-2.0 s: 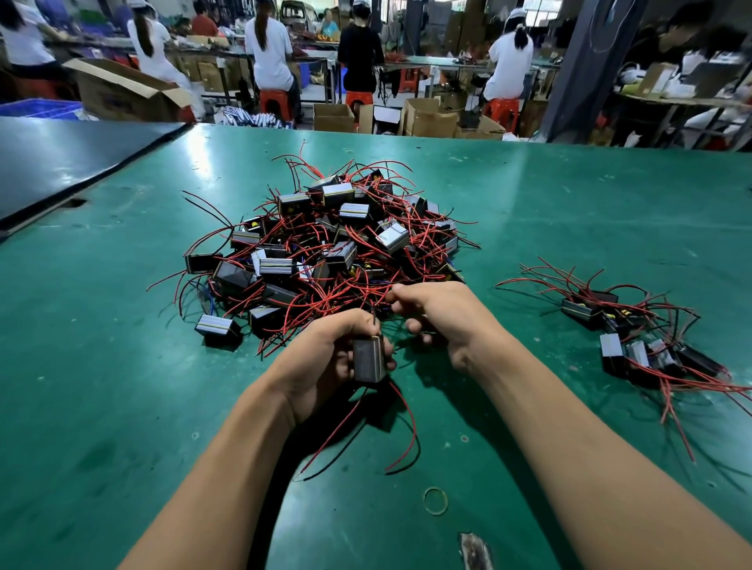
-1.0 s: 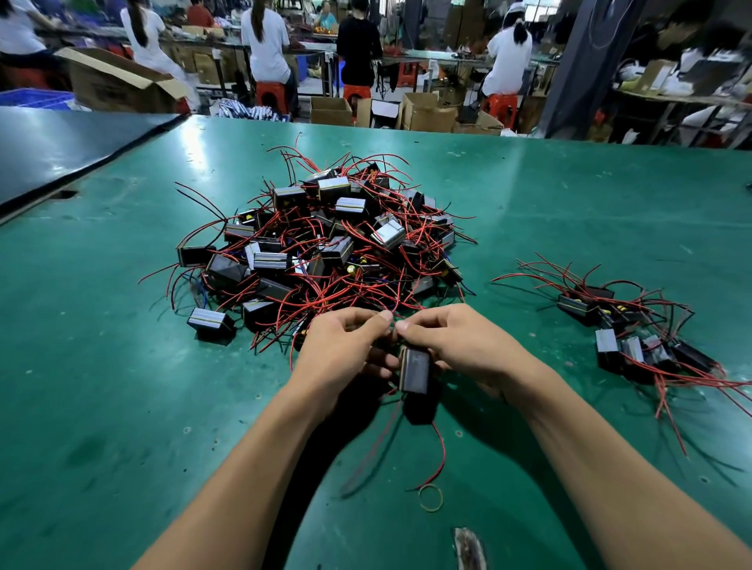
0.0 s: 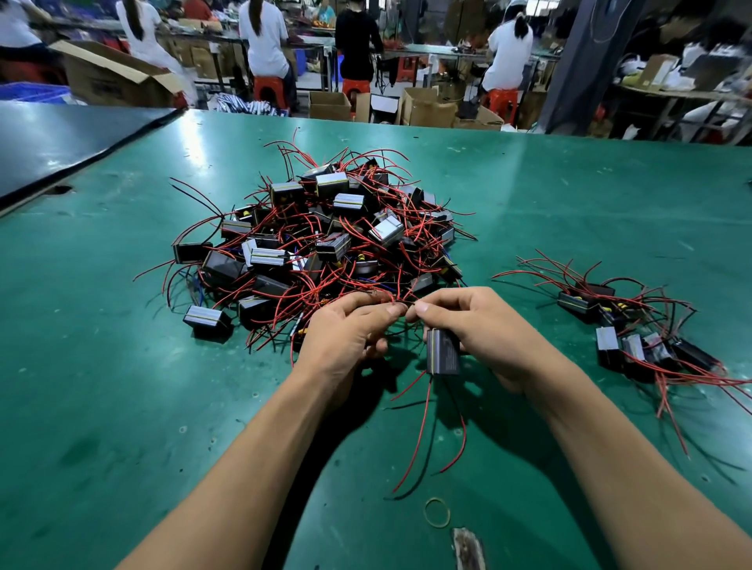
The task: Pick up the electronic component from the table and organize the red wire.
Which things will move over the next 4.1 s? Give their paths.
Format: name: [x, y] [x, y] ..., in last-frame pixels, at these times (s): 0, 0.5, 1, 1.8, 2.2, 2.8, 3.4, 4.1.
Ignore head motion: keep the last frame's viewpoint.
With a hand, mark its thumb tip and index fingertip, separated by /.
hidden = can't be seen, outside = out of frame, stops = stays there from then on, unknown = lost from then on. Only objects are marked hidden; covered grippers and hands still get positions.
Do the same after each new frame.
black box module with red wires: [442, 351] [466, 313] [462, 359] [404, 346] [396, 349] [392, 383] [400, 398] [409, 405]
black box module with red wires: [449, 268] [449, 268] [449, 268] [449, 268] [467, 252] [508, 355] [497, 383] [480, 388]
left hand: [399, 311]/[394, 305] [388, 314]/[372, 305] [403, 304]/[391, 320] [404, 322]/[417, 328] [402, 326]/[411, 332] [411, 355]/[411, 365] [405, 372]/[416, 355] [405, 405]/[405, 376]
right hand: [411, 306]/[404, 318] [446, 271]/[436, 287] [438, 301]/[422, 304] [453, 279]/[457, 254] [454, 253]/[462, 250] [502, 333]/[512, 340] [498, 381]/[498, 372] [440, 367]/[450, 369]

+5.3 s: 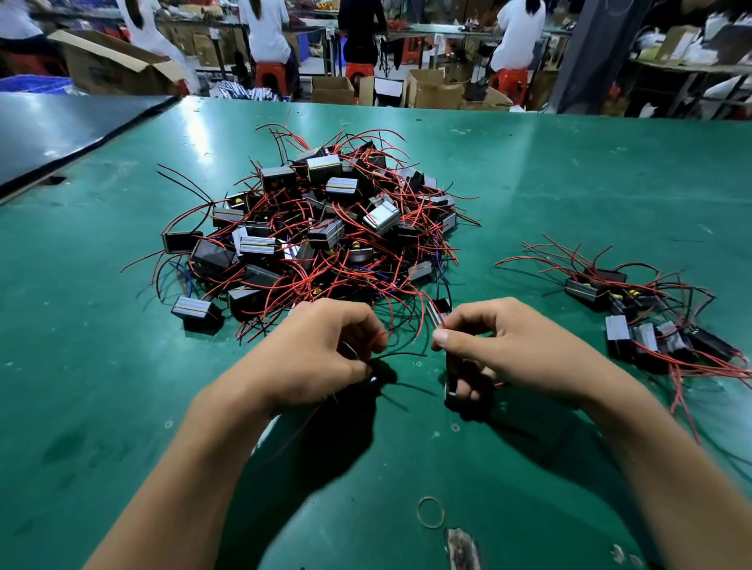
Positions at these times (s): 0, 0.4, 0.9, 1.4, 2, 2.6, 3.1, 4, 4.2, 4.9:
black box module with red wires: [458, 385] [455, 387] [458, 382] [457, 384] [455, 391] [453, 394] [451, 395] [474, 409] stops
left hand: [370, 368]/[385, 350] [405, 341]/[404, 323] [410, 337]/[411, 335] [396, 314]/[402, 330] [397, 313]/[404, 302] [397, 305]/[411, 298] [408, 308]/[414, 298] [424, 321]/[428, 312] stops
right hand: [435, 333]/[440, 350] [428, 322]/[432, 337] [436, 318]/[436, 331] [437, 317]/[434, 324] [426, 326]/[418, 332] [426, 326]/[418, 333] [423, 328]/[417, 336] [425, 298]/[434, 323] [424, 299]/[436, 311] [427, 309]/[427, 312]

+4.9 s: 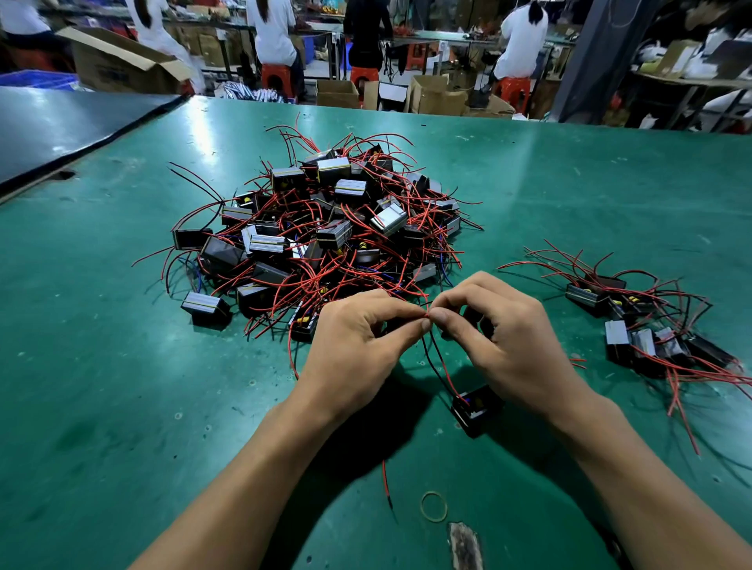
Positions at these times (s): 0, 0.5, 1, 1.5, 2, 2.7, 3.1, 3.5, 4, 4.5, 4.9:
black box module with red wires: hidden hidden hidden hidden [386, 393] [388, 381] [384, 378] [381, 371] [384, 379] stops
black box module with red wires: [477, 407] [474, 403] [477, 404] [485, 410] [503, 439] [495, 461] [499, 459] [490, 438] [472, 433] stops
left hand: [428, 323]/[430, 314] [419, 319]/[421, 315] [421, 322]/[421, 315] [429, 330]/[431, 321] [429, 355]/[431, 356] [401, 316]/[408, 313] [399, 324]/[414, 313] [397, 321]/[413, 308] [415, 321]/[423, 319] [417, 322]/[423, 318] [421, 323]/[422, 321]
right hand: [432, 309]/[433, 313] [432, 316]/[430, 327] [433, 315]/[430, 308] [435, 314]/[433, 335] [425, 358]/[416, 359] [405, 402]/[407, 382] [433, 365]/[416, 352] [435, 338]/[433, 334] [426, 334]/[426, 332] [426, 337]/[427, 337] [424, 338]/[425, 339]

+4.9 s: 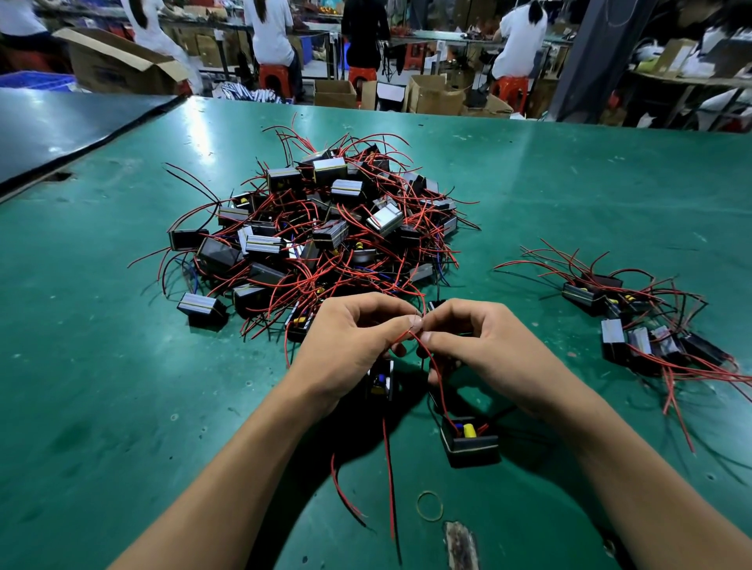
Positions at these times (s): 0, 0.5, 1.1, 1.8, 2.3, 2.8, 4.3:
black box module with red wires: [469, 438] [472, 438] [483, 447] [480, 445] [480, 443] [473, 442] [455, 454]
left hand: [418, 323]/[418, 321] [417, 325]/[420, 328] [424, 341]/[426, 339] [423, 337]/[423, 340] [420, 338]/[416, 341] [412, 339]/[410, 341] [422, 337]/[420, 336]
right hand: [421, 337]/[422, 339] [420, 316]/[417, 310] [423, 317]/[425, 325] [421, 321]/[422, 317] [423, 329]/[414, 317] [422, 333]/[416, 324] [423, 322]/[425, 334]

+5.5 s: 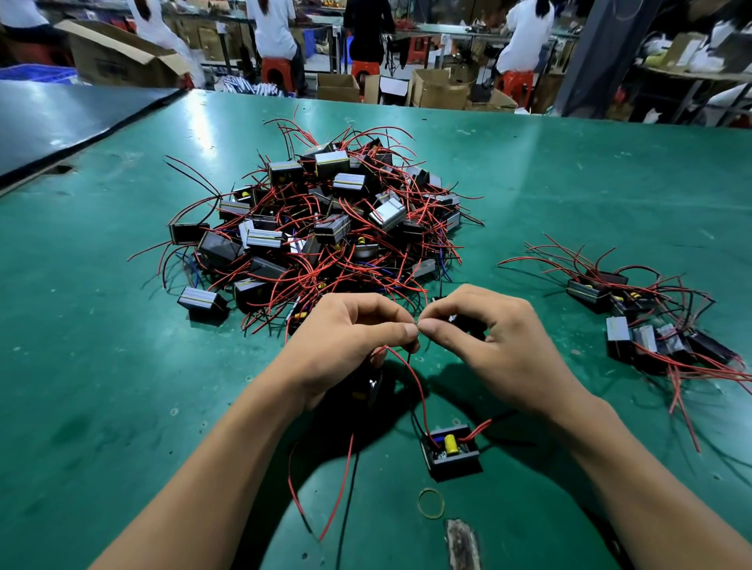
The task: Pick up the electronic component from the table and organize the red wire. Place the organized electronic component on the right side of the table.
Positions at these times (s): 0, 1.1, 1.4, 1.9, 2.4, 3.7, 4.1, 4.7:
black box module with red wires: [368, 385] [366, 380] [365, 379] [364, 380] [380, 370] [527, 313] hidden hidden
black box module with red wires: [450, 450] [442, 441] [441, 440] [445, 446] [443, 444] [563, 368] hidden hidden
left hand: [413, 333]/[413, 333] [404, 322]/[406, 325] [405, 320]/[405, 324] [407, 333]/[410, 335] [392, 304]/[407, 315] [393, 335]/[405, 328] stops
right hand: [421, 324]/[422, 327] [416, 327]/[411, 318] [418, 325]/[413, 319] [419, 322]/[421, 321] [437, 310]/[439, 325] [548, 267]/[556, 266] [462, 301]/[462, 294] [514, 299]/[528, 288]

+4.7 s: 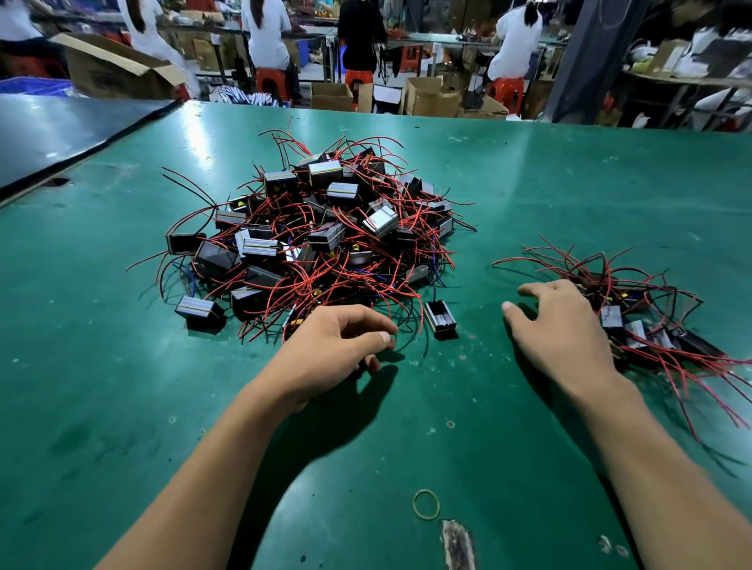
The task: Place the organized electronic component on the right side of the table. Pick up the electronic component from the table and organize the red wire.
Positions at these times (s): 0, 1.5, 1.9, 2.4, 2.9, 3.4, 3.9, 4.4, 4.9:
black box module with red wires: [380, 220] [374, 221] [399, 241] [428, 223] [389, 324] [388, 340] [395, 341] [406, 364] [385, 377]
black box module with red wires: [325, 236] [325, 236] [325, 236] [325, 236] [325, 236] [330, 237] [346, 195] [465, 85] [455, 311]
left hand: [388, 338]/[396, 335] [385, 323]/[386, 325] [384, 311]/[379, 320] [384, 297]/[386, 315] [389, 312]/[402, 309] [392, 329]/[404, 329] [396, 342]/[401, 328] [408, 362]/[422, 355] [412, 343]/[417, 352]
right hand: [505, 303]/[519, 291] [373, 231]/[360, 200] [397, 246]/[388, 224] [418, 251]/[435, 218] [379, 331]/[399, 304] [334, 241]/[325, 216] [325, 207]/[347, 186] [467, 81]/[452, 96] [448, 296]/[436, 300]

